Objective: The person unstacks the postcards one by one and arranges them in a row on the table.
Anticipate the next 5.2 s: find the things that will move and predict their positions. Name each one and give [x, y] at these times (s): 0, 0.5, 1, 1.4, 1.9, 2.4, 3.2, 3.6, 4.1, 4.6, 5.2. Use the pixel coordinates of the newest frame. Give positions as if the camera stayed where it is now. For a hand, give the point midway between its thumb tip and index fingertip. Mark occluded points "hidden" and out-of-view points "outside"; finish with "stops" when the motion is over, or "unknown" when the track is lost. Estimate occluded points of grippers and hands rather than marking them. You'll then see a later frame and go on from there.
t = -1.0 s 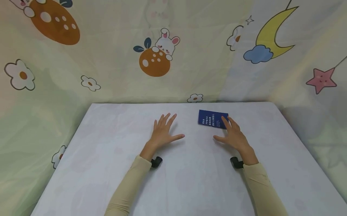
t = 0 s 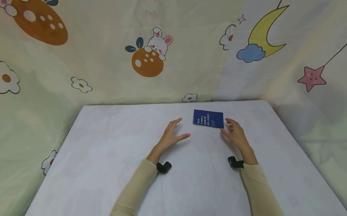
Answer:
left hand: [187, 127] [190, 126] [194, 125] [196, 124] [197, 126] [196, 125] [196, 124] [196, 123] [197, 124] [197, 126] [199, 130]

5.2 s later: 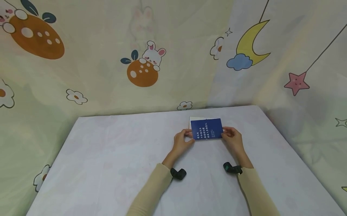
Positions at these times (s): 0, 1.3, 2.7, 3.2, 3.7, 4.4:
blue postcard with lines of small white text: [207, 129] [217, 138] [229, 142] stops
left hand: [194, 136] [204, 144] [217, 150] [219, 151] stops
right hand: [225, 132] [236, 140] [249, 143] stops

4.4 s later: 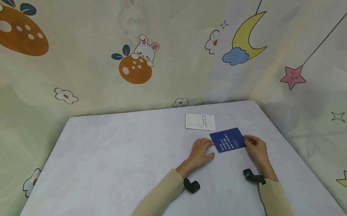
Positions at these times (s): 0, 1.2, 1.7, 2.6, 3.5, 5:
left hand: [216, 149] [203, 136] [192, 131] [188, 130] [188, 130] [186, 126]
right hand: [248, 140] [241, 132] [227, 129] [218, 129] [217, 130] [218, 126]

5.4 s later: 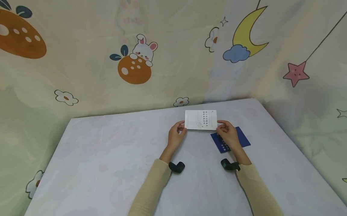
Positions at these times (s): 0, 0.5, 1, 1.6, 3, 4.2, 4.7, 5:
white postcard with dark text: [201, 119] [200, 122] [200, 127] [200, 133] [199, 146] stops
left hand: [187, 126] [187, 128] [187, 133] [187, 140] [186, 156] [187, 155] [185, 149] [184, 147]
right hand: [219, 125] [220, 127] [220, 129] [220, 134] [219, 144] [218, 145] [220, 140] [220, 136]

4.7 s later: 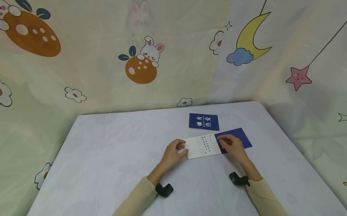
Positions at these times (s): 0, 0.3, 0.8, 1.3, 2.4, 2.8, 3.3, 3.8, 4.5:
left hand: [188, 148] [187, 145] [188, 140] [190, 135] [191, 129] stops
right hand: [222, 140] [223, 136] [222, 134] [222, 130] stops

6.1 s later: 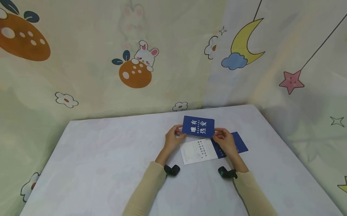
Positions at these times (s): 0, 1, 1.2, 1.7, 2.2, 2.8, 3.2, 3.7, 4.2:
blue postcard with four large white characters: [198, 127] [193, 132] [191, 134] [186, 138] [178, 143] [169, 150] [165, 153] [162, 156] [163, 157]
left hand: [185, 130] [179, 137] [177, 139] [171, 145] [163, 151] [154, 160] [150, 163] [147, 166] [147, 167]
right hand: [216, 133] [211, 137] [209, 137] [204, 141] [197, 146] [189, 152] [184, 156] [182, 159] [183, 160]

